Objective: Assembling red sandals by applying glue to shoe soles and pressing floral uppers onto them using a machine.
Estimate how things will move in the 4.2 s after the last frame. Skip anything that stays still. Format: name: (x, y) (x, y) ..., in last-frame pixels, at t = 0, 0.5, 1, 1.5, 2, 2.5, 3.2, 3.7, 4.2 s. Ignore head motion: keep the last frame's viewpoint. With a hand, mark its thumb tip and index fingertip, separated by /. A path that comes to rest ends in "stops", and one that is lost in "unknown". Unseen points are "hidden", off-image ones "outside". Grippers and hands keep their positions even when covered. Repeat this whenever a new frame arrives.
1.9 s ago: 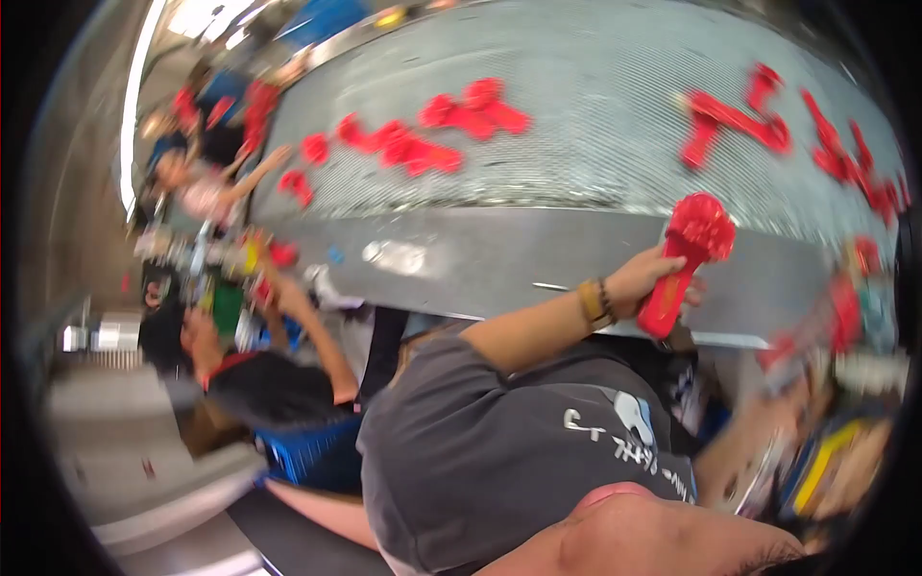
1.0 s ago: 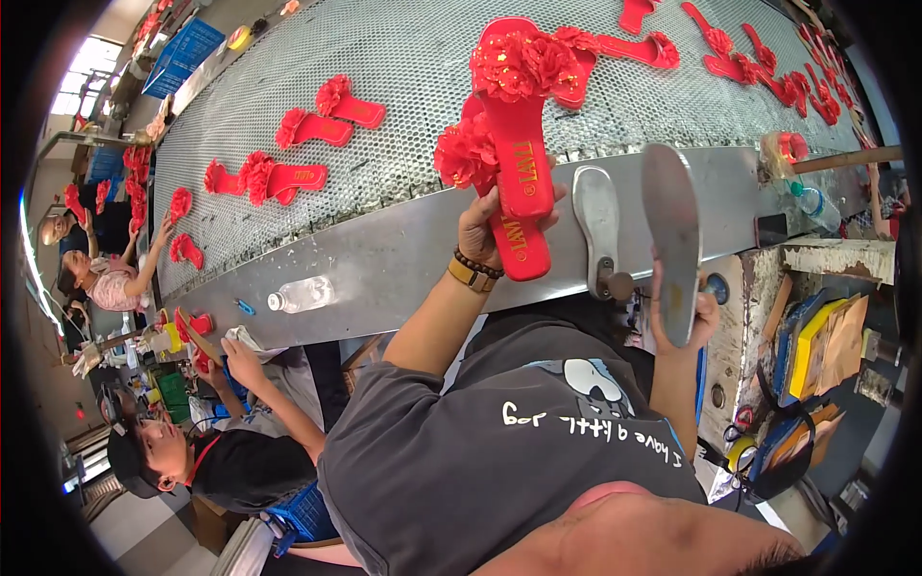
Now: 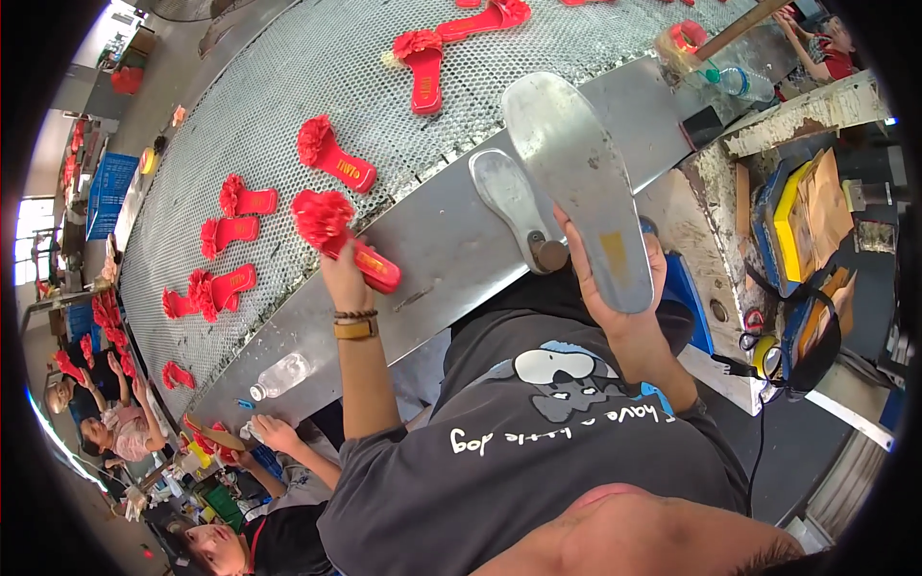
metal shoe last with knob: (579, 187) (543, 250) (538, 250) (531, 268) (605, 281) (638, 296) (615, 274) (627, 297) (594, 182)
red flower sandal: (343, 239) (350, 257) stops
left hand: (350, 240)/(339, 226) (528, 198)/(501, 144) (518, 214)/(506, 157) (528, 238)/(508, 190) (619, 163)/(638, 135) (680, 245)/(688, 223) (631, 148)/(647, 124) (677, 233)/(678, 200) (680, 275)/(693, 227)
right hand: (642, 244)/(584, 191) (579, 261)/(524, 237) (573, 261)/(525, 240) (559, 270)/(524, 250) (614, 267)/(604, 255) (639, 268)/(632, 254) (631, 281)/(621, 268) (630, 287)/(620, 271) (620, 291)/(612, 275)

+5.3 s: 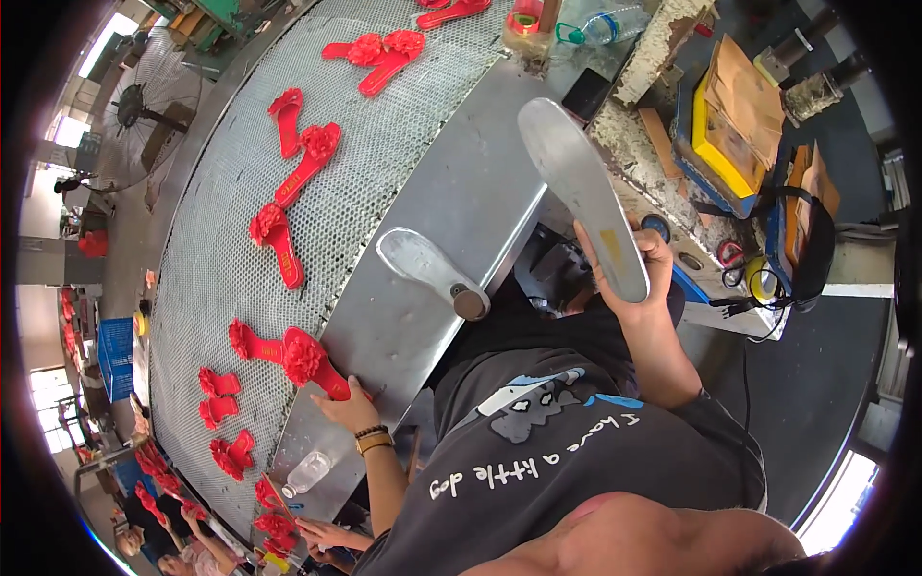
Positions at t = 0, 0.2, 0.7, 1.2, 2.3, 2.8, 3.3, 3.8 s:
metal shoe last with knob: (583, 194) (578, 208) (535, 220) (652, 180) (765, 115) (762, 109) (467, 197) (474, 167)
red flower sandal: (316, 366) (327, 362) (529, 175) (671, 123) (760, 71) (762, 82) (268, 211) (268, 211)
red flower sandal: (278, 245) (278, 245) (278, 245) (278, 245) (346, 129) (431, 175) (336, 268) (339, 283)
left hand: (348, 380)/(305, 390) (348, 357)/(338, 343) (537, 230)/(555, 198) (666, 189)/(658, 137) (372, 139)/(374, 145) (412, 175)/(465, 155) (323, 258)/(339, 242) (317, 282)/(339, 258)
right hand: (639, 237)/(624, 224) (630, 253)/(611, 235) (552, 260)/(563, 250) (630, 230)/(640, 221) (754, 130)/(778, 135) (768, 110)/(776, 125) (492, 222)/(489, 203) (465, 302)/(454, 277)

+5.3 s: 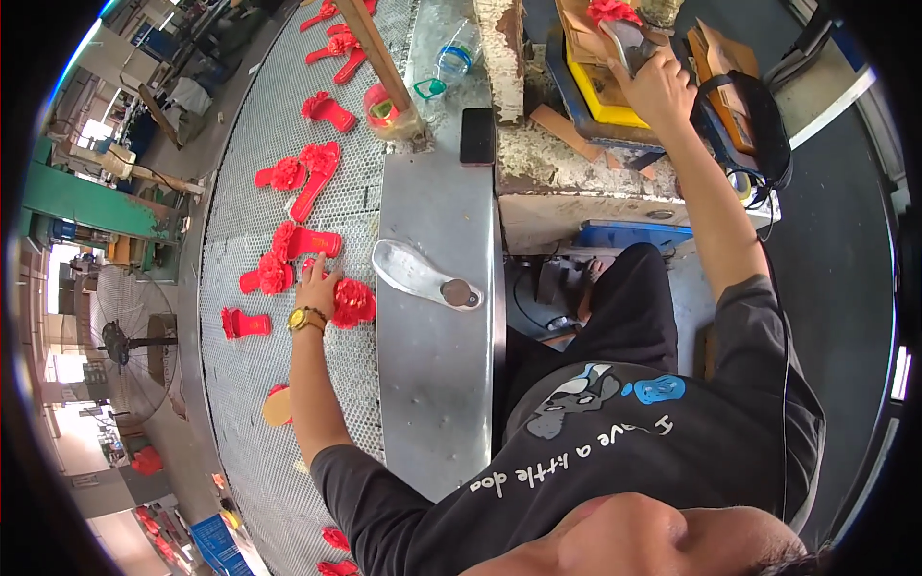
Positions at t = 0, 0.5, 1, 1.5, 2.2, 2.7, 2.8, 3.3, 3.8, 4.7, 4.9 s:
metal shoe last with knob: (630, 46) (636, 38) (629, 42) (421, 447) (598, 109) (627, 47) (643, 32) (641, 30) (641, 28) (405, 385) (405, 385)
red flower sandal: (614, 14) (614, 10) (601, 23) (307, 458) stops
red flower sandal: (343, 298) (331, 348) (354, 363) (355, 430) (577, 61) (604, 15) (601, 14) (635, 11) (617, 10) (360, 392) (336, 435)
red flower sandal: (246, 324) (246, 324) (246, 324) (246, 324) (246, 324) (246, 324) (246, 324) (217, 389) (307, 398) (288, 508) (290, 480)
left hand: (327, 291)/(337, 269) (325, 355)/(335, 328) (344, 360)/(363, 311) (372, 425)/(382, 396) (528, 317)/(526, 269) (260, 340)/(234, 357) (270, 327)/(248, 347) (268, 377)/(264, 389) (351, 364)/(362, 342) (315, 488)/(310, 417) (311, 446)/(321, 374)
right hand: (617, 66)/(661, 68) (638, 23)/(679, 34) (645, 31)/(660, 39) (470, 413)/(459, 406) (595, 142)/(627, 147) (663, 81)/(637, 60) (669, 56)/(642, 36) (669, 41)/(692, 49) (651, 26)/(668, 38) (494, 287)/(484, 269) (452, 290)/(450, 274)

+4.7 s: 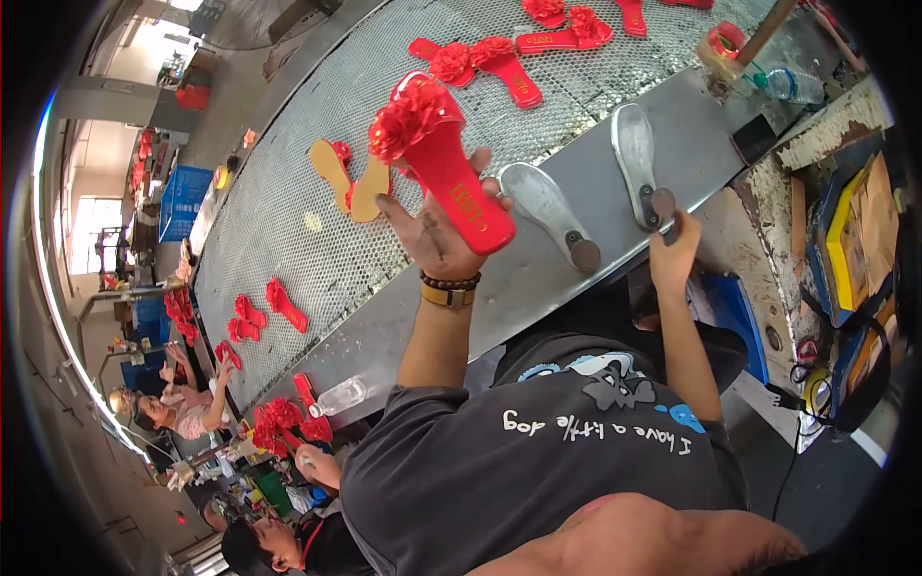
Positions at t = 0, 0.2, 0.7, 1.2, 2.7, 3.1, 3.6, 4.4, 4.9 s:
metal shoe last with knob: (638, 163) (642, 165) (687, 195) (879, 265) (894, 251) (891, 239) (882, 236) (551, 237) (820, 253)
red flower sandal: (423, 243) (355, 256) stops
red flower sandal: (441, 161) (539, 132) (743, 140) hidden hidden hidden (891, 216) (408, 210) (408, 210)
red flower sandal: (444, 60) (444, 60) (444, 60) (444, 60) (444, 60) (419, 108) (468, 105) (526, 185) (869, 222)
left hand: (375, 200)/(457, 140) (423, 162)/(512, 121) (681, 197)/(688, 182) (671, 79)/(712, 95) (479, 66)/(466, 53) (452, 92)/(428, 91) (471, 126)/(456, 107) (504, 208)/(536, 197) (744, 334)/(779, 260)
right hand: (662, 231)/(671, 212) (645, 195)/(653, 184) (672, 249)/(695, 239) (856, 256)/(858, 291) (887, 271)/(890, 287) (880, 255)/(883, 268) (883, 237)/(886, 258) (551, 277)/(558, 247) (785, 269)/(791, 271)

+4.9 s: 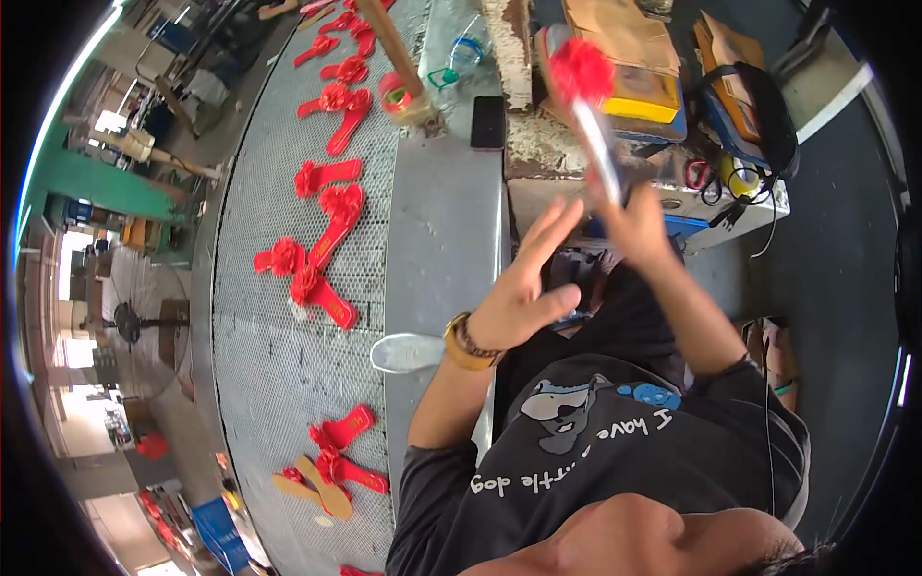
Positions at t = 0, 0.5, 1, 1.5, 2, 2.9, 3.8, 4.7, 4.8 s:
metal shoe last with knob: (595, 141) (630, 49) (655, 27) (655, 23) (419, 331) (422, 280) stops
metal shoe last with knob: (408, 353) (408, 353) (408, 353) (408, 353) (408, 353) (423, 343) (639, 54) (644, 23) (652, 26)
red flower sandal: (579, 75) (619, 17) (636, 8) (637, 5) (331, 314) (344, 278) (346, 292) (323, 428) (323, 428)
red flower sandal: (323, 297) (322, 306) (310, 333) (353, 334) (398, 352) (363, 320) hidden (614, 5) (631, 5)
red flower sandal: (336, 223) (336, 223) (336, 223) (336, 223) (336, 223) (336, 223) (336, 223) (336, 223) (332, 263)
left hand: (581, 301)/(564, 205) (341, 308)/(328, 324) (337, 339)/(337, 325) (349, 357)/(387, 325) (410, 347)/(427, 320) (392, 347)/(406, 317) (365, 305)/(332, 293) (320, 312)/(308, 288) (334, 283)/(323, 262)
right hand: (589, 189)/(602, 175) (617, 72)/(656, 79) (656, 50)/(683, 47) (655, 23)/(682, 30) (468, 334)/(458, 325) (459, 364)/(447, 342) (623, 80)/(658, 94) (645, 36)/(675, 33) (655, 23)/(687, 29)

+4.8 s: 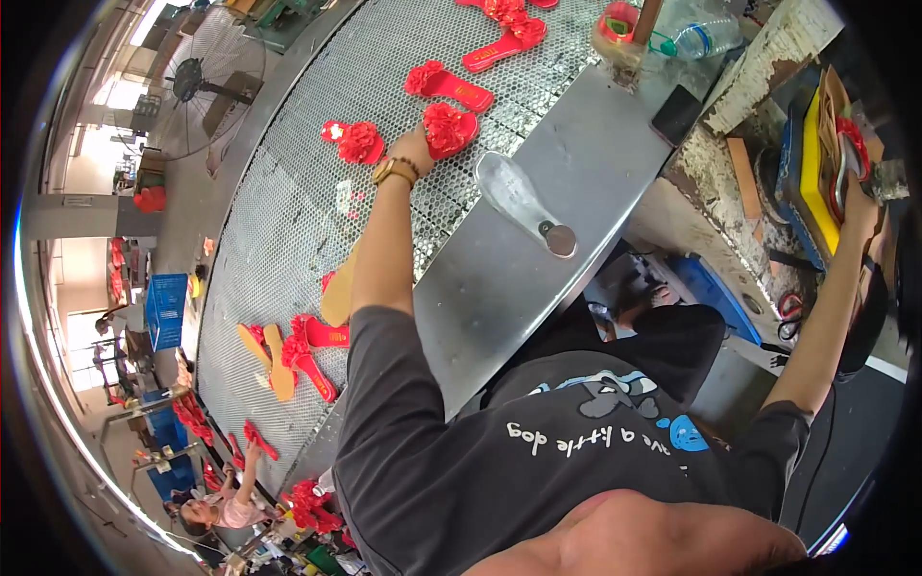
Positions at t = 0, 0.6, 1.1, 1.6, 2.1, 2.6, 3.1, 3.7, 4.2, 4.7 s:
metal shoe last with knob: (847, 166) (808, 172) (468, 320) (568, 301) (531, 293) (539, 287) (530, 304) (618, 293) (831, 190) (846, 180)
red flower sandal: (853, 144) (815, 157) (335, 282) stops
red flower sandal: (444, 132) (469, 292) (485, 323) (753, 381) (712, 333) (728, 333) (715, 343) (617, 245) (839, 157) (852, 147)
red flower sandal: (353, 140) (353, 140) (353, 140) (353, 140) (353, 140) (353, 140) (353, 140) (353, 140) (353, 140) (360, 191)
left hand: (421, 148)/(422, 121) (482, 271)/(508, 261) (425, 302)/(447, 283) (543, 307)/(555, 273) (514, 281)/(523, 246) (523, 277)/(535, 244) (511, 294)/(526, 260) (632, 301)/(634, 256) (354, 176)/(339, 159) (374, 176)/(354, 182)
right hand: (851, 166)/(866, 194) (815, 189)/(815, 184) (484, 350)/(482, 315) (683, 315)/(684, 301) (794, 282)/(798, 287) (820, 334)/(822, 297) (740, 280)/(736, 268) (602, 337)/(630, 301) (809, 196)/(818, 232) (826, 180)/(865, 217)

